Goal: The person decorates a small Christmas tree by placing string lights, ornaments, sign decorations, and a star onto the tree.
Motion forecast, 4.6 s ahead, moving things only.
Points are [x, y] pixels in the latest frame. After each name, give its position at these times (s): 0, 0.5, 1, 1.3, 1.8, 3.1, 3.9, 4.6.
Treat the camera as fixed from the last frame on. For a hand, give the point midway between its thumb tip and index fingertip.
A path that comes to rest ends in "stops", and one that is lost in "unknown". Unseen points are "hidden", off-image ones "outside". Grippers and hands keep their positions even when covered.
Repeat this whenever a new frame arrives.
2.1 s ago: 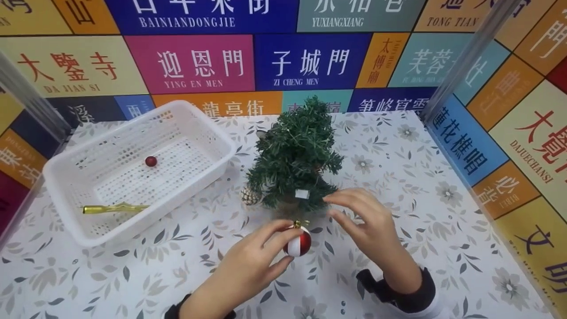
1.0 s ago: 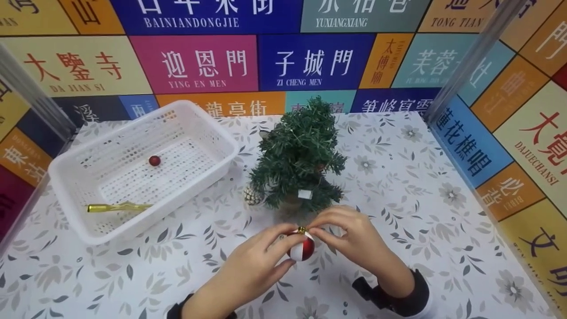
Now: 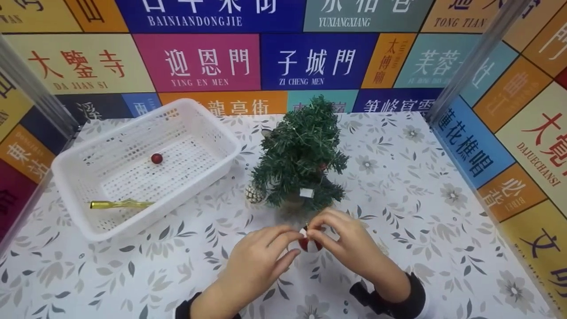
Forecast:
red and white ball ornament: [308, 240] [305, 255] [296, 241] [291, 221] [292, 209] [290, 213] stops
left hand: [307, 242] [304, 243] [296, 224] [291, 198] [290, 176] [291, 179] [275, 173] [185, 129]
right hand: [313, 230] [303, 241] [302, 227] [303, 200] [306, 179] [305, 181] [320, 177] [379, 160]

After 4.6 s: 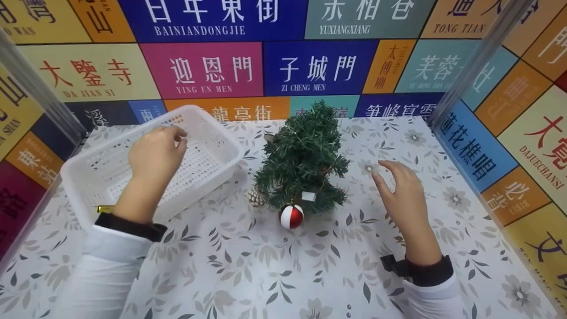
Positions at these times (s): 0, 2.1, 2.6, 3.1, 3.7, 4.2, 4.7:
small dark red ball ornament: hidden hidden [175, 120] [232, 156] [289, 210] [301, 229] [308, 234]
left hand: [189, 135] [168, 151] [187, 120] [243, 153] [298, 216] [312, 232] [319, 240]

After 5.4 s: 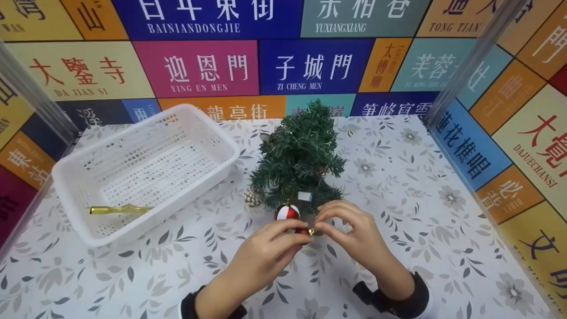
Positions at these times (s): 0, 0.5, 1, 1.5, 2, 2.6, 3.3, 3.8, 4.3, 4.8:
small dark red ball ornament: [304, 231] [299, 228] [322, 234] [316, 236] [307, 213] [306, 184] [307, 187] stops
left hand: [314, 238] [311, 235] [318, 237] [323, 221] [316, 198] [310, 166] [309, 167] [308, 171] stops
right hand: [320, 221] [327, 218] [324, 223] [326, 221] [324, 202] [327, 168] [325, 171] stops

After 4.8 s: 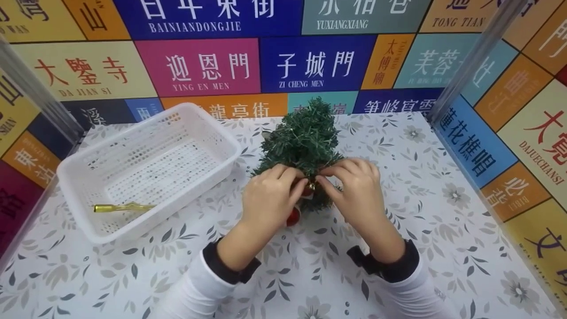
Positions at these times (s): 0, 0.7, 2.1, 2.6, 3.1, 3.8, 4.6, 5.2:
gold star tree topper: [124, 206] [124, 206] [124, 206] [136, 205] [139, 179] [174, 133] [264, 179] [311, 199]
left hand: [308, 173] [239, 152] [151, 202] [143, 208] [136, 180] [171, 133] [259, 174] [304, 198]
right hand: [325, 173] [367, 159] [377, 166] [377, 167] [379, 166] [378, 158] [351, 184] [317, 207]

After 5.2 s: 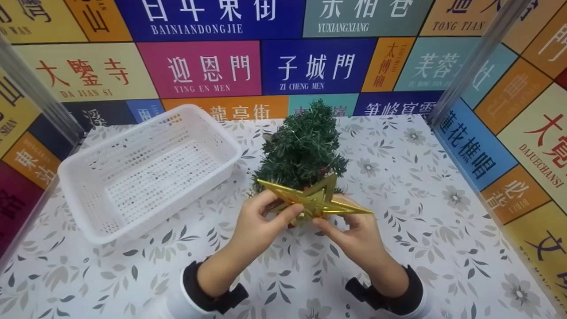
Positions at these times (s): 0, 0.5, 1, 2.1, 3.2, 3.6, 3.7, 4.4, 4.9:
gold star tree topper: [315, 201] [320, 196] [329, 155] [324, 86] [323, 89] stops
left hand: [306, 200] [314, 200] [318, 159] [311, 101] [308, 104] stops
right hand: [319, 209] [332, 197] [345, 157] [341, 104] [338, 109] stops

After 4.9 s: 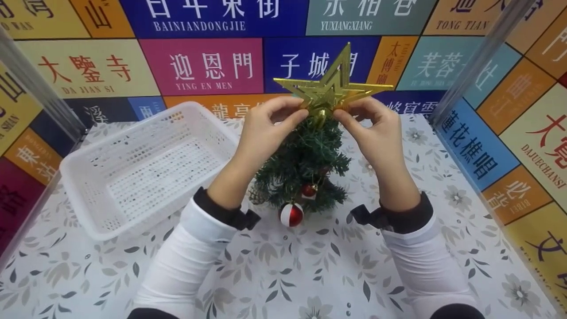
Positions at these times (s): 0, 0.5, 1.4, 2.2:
gold star tree topper: [330, 90] [347, 67] [339, 74] hidden
left hand: [312, 105] [327, 81] [324, 89] unknown
right hand: [343, 108] [359, 86] [352, 93] unknown

